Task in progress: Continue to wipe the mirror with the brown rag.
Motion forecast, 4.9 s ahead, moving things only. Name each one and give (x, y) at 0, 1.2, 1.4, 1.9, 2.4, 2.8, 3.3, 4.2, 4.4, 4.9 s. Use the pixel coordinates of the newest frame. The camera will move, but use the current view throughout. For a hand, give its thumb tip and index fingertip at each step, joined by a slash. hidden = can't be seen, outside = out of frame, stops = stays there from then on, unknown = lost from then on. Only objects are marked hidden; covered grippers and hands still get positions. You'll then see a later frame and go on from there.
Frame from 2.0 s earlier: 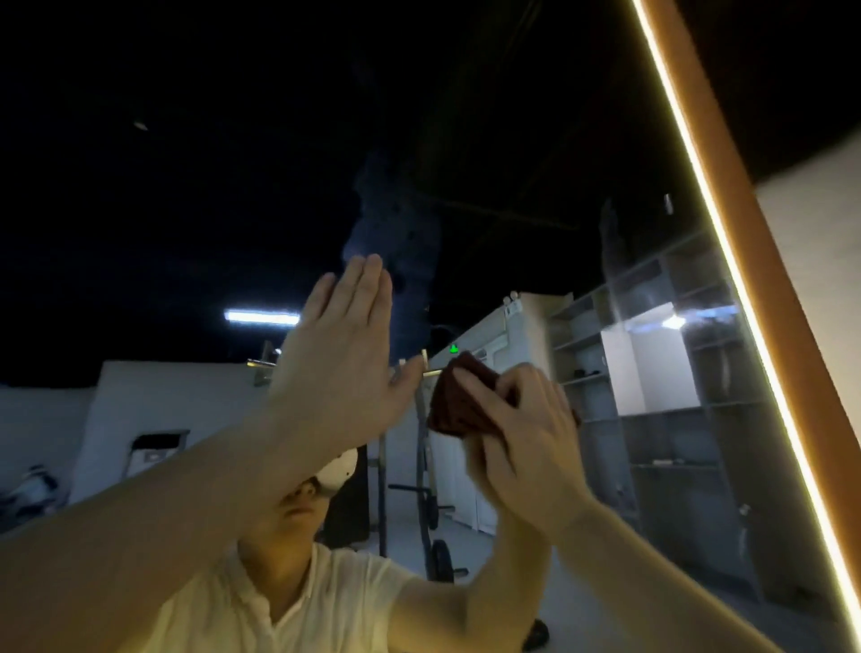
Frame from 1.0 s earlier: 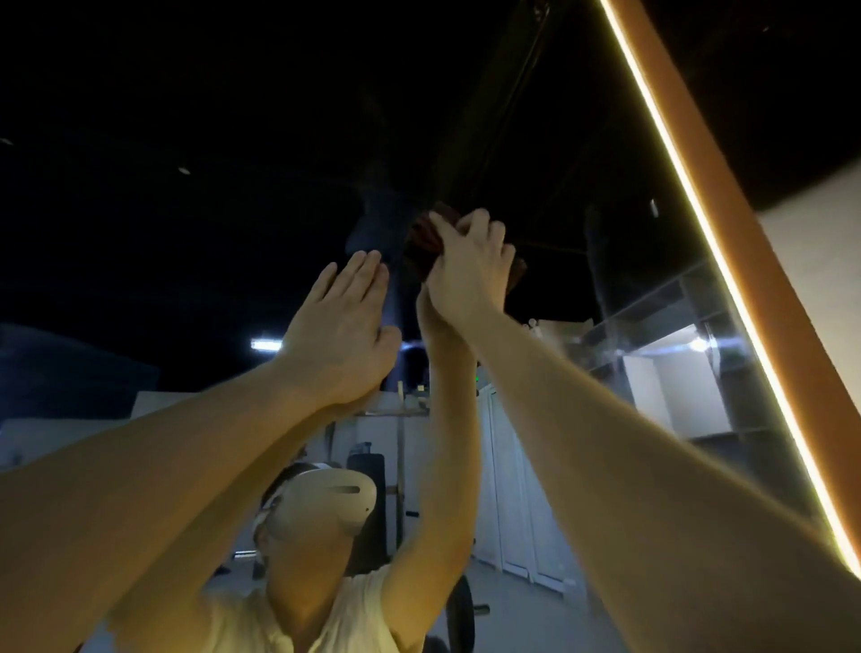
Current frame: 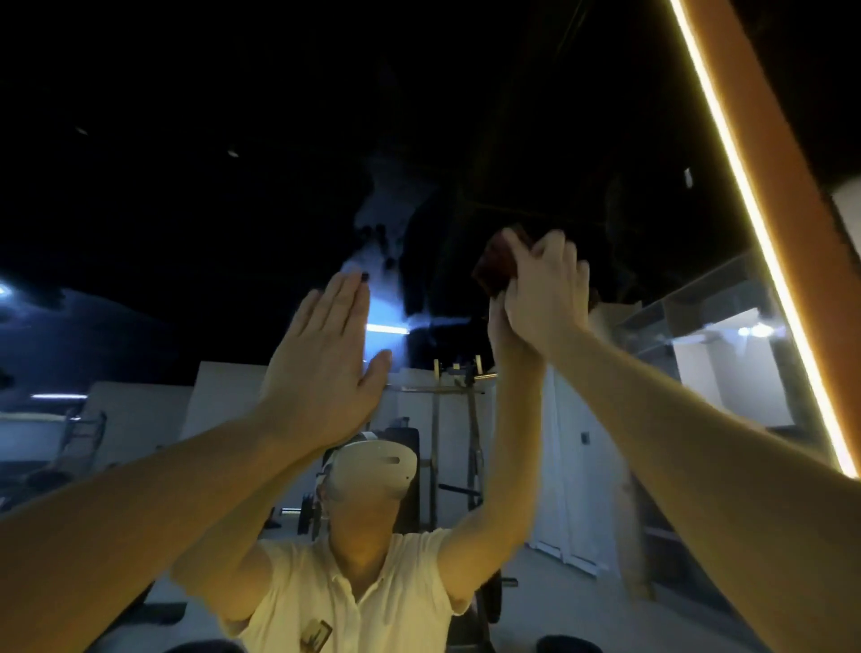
brown rag: (514, 265) (394, 476) (427, 297) (394, 557) (428, 499) (572, 378) (554, 491) (683, 508) (463, 562) (698, 612)
left hand: (390, 342)/(362, 279) (300, 407)/(310, 371) (310, 429)/(314, 372) (306, 439)/(317, 367) (335, 470)/(319, 383) (378, 528)/(355, 440) (371, 556)/(349, 455) (360, 606)/(326, 507) (342, 601)/(328, 510) (358, 618)/(327, 518)
right hand: (511, 278)/(512, 225) (373, 527)/(354, 451) (435, 305)/(412, 248) (333, 632)/(346, 531) (374, 547)/(383, 476) (564, 382)/(562, 350) (534, 503)/(549, 514) (684, 526)/(713, 492) (449, 585)/(499, 528) (709, 634)/(729, 592)

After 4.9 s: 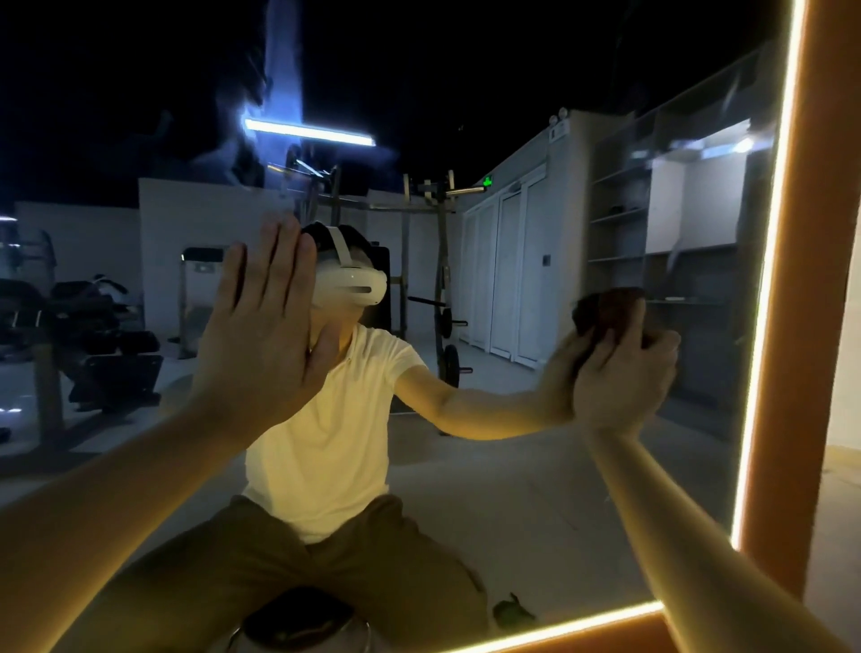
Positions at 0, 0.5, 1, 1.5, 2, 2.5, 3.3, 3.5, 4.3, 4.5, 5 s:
brown rag: (613, 320) (463, 436) (306, 474) (198, 253) (282, 108) (351, 26) outside (168, 8) outside (154, 34) outside
left hand: (337, 313)/(298, 236) (336, 400)/(296, 317) (282, 403)/(283, 335) (89, 272)/(23, 188) (88, 294)/(37, 208) (11, 215)/outside outside outside outside outside outside
right hand: (618, 330)/(642, 307) (438, 444)/(454, 438) (277, 482)/(280, 446) (214, 278)/(213, 215) (270, 130)/(285, 68) (340, 58)/outside (7, 86)/(21, 14) (174, 60)/outside outside (141, 76)/(168, 14) (169, 55)/outside

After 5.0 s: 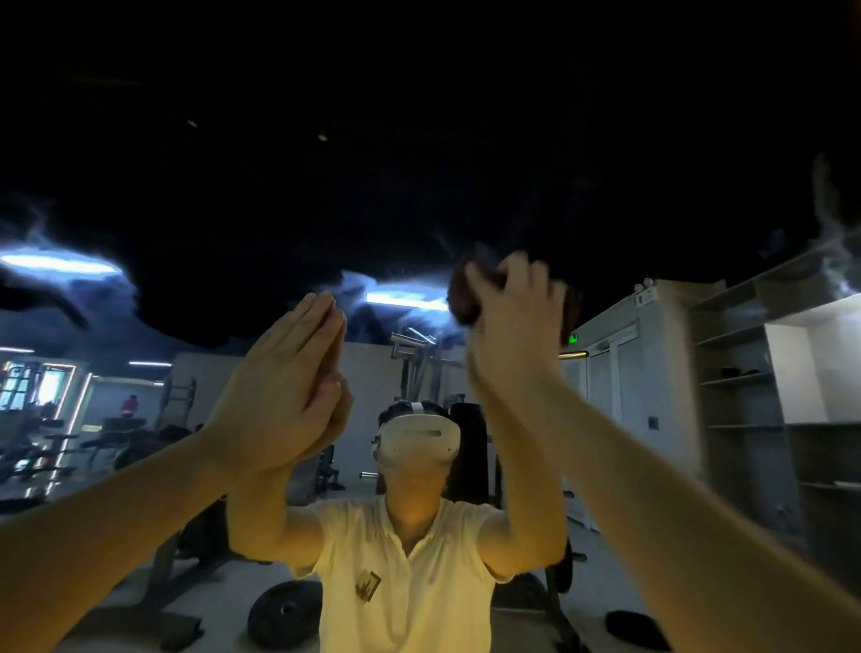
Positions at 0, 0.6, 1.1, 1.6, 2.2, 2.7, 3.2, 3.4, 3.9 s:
brown rag: (495, 294) (382, 400) (290, 441) (290, 366) (259, 463) (427, 427) (418, 359) (510, 323) (430, 379)
left hand: (339, 369)/(333, 308) (308, 368)/(319, 309) (205, 427)/(195, 371) (201, 442)/(185, 376) (200, 458)/(177, 387) (328, 475)/(306, 400) (362, 477)/(312, 391) (357, 481)/(308, 390) (352, 482)/(307, 393)
right hand: (475, 327)/(475, 266) (352, 445)/(344, 380) (273, 494)/(256, 425) (271, 392)/(270, 329) (226, 515)/(225, 438) (408, 471)/(437, 407) (407, 392)/(435, 332) (505, 338)/(521, 288) (428, 405)/(428, 350)

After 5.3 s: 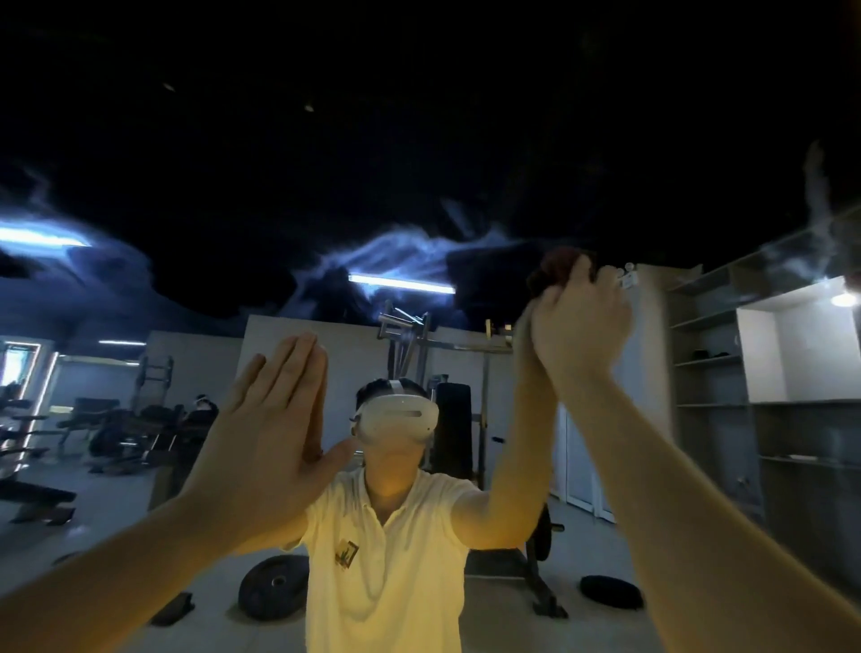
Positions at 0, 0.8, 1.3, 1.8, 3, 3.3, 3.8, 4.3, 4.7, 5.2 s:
brown rag: (565, 276) (417, 387) (475, 326) (576, 322) outside (541, 441) outside outside (294, 493) outside
left hand: (354, 435)/(313, 347) (344, 438)/(309, 345) (343, 440)/(308, 346) (344, 441)/(307, 345) (269, 524)/(225, 444) (289, 614)/(220, 520) outside/(158, 605) (34, 651)/outside (55, 622)/(13, 549) (54, 633)/(23, 553)
right hand: (559, 282)/(586, 259) (426, 426)/(402, 361) (471, 354)/(465, 289) (570, 336)/(598, 293) outside (522, 457)/(528, 400) outside outside/(183, 631) (285, 507)/(289, 483) outside

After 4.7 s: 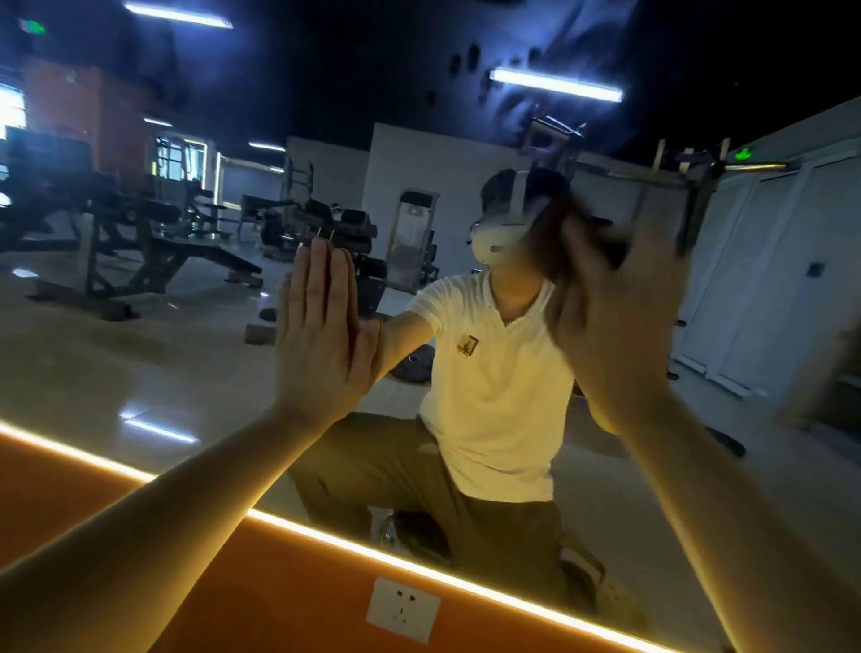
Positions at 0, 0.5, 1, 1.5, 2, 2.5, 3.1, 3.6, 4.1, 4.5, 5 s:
brown rag: (572, 245) (424, 385) (471, 281) (639, 198) (443, 144) (530, 13) (797, 22) (405, 2) outside outside outside
left hand: (368, 314)/(330, 253) (366, 322)/(334, 259) (365, 333)/(338, 265) (353, 351)/(337, 263) (313, 138)/(305, 73) (355, 68)/outside (351, 67)/outside (350, 68)/outside (350, 69)/outside (351, 71)/outside (359, 17)/outside
right hand: (565, 256)/(563, 236) (422, 413)/(409, 375) (461, 324)/(480, 258) (613, 224)/(635, 201) (456, 204)/(461, 134) (493, 52)/outside (783, 47)/(856, 22) (414, 80)/outside (435, 28)/outside (689, 4)/outside (450, 13)/outside

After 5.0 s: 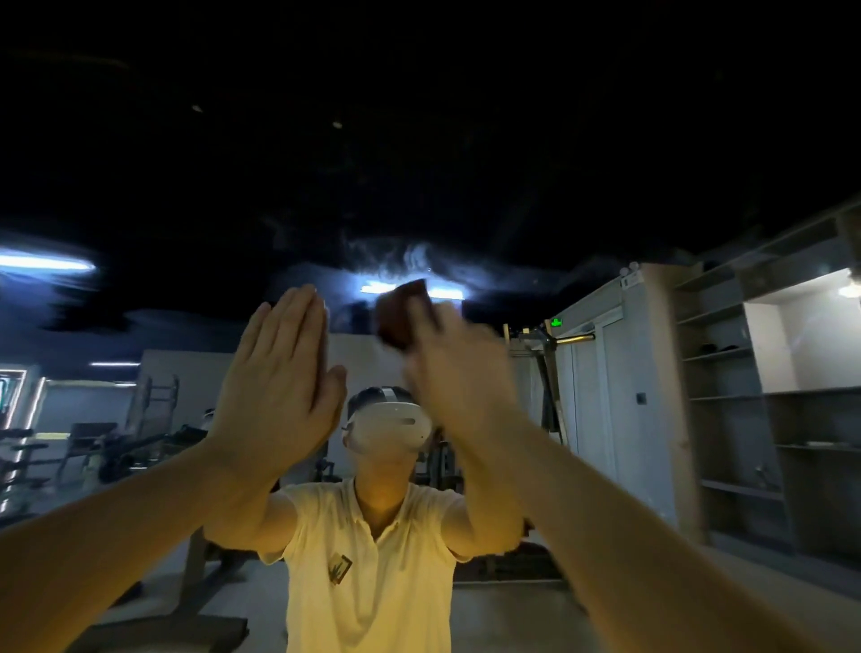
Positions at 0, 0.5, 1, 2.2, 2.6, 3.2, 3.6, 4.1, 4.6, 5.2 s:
brown rag: (406, 315) (334, 294) (541, 302) (390, 366) (363, 306) (435, 313) (405, 341) (443, 297) (432, 291) (345, 286)
left hand: (336, 363)/(314, 303) (345, 368)/(324, 306) (334, 374)/(297, 309) (321, 378)/(297, 312) (323, 377)/(297, 311) (322, 379)/(298, 313) (324, 381)/(299, 313) (326, 383)/(301, 315) (325, 381)/(306, 308) (209, 441)/(164, 362)
right hand: (408, 351)/(419, 297) (340, 316)/(360, 281) (517, 335)/(556, 298) (387, 404)/(403, 355) (358, 334)/(374, 304) (440, 336)/(450, 293) (415, 358)/(417, 309) (446, 312)/(458, 270) (423, 321)/(446, 279) (353, 338)/(353, 268)

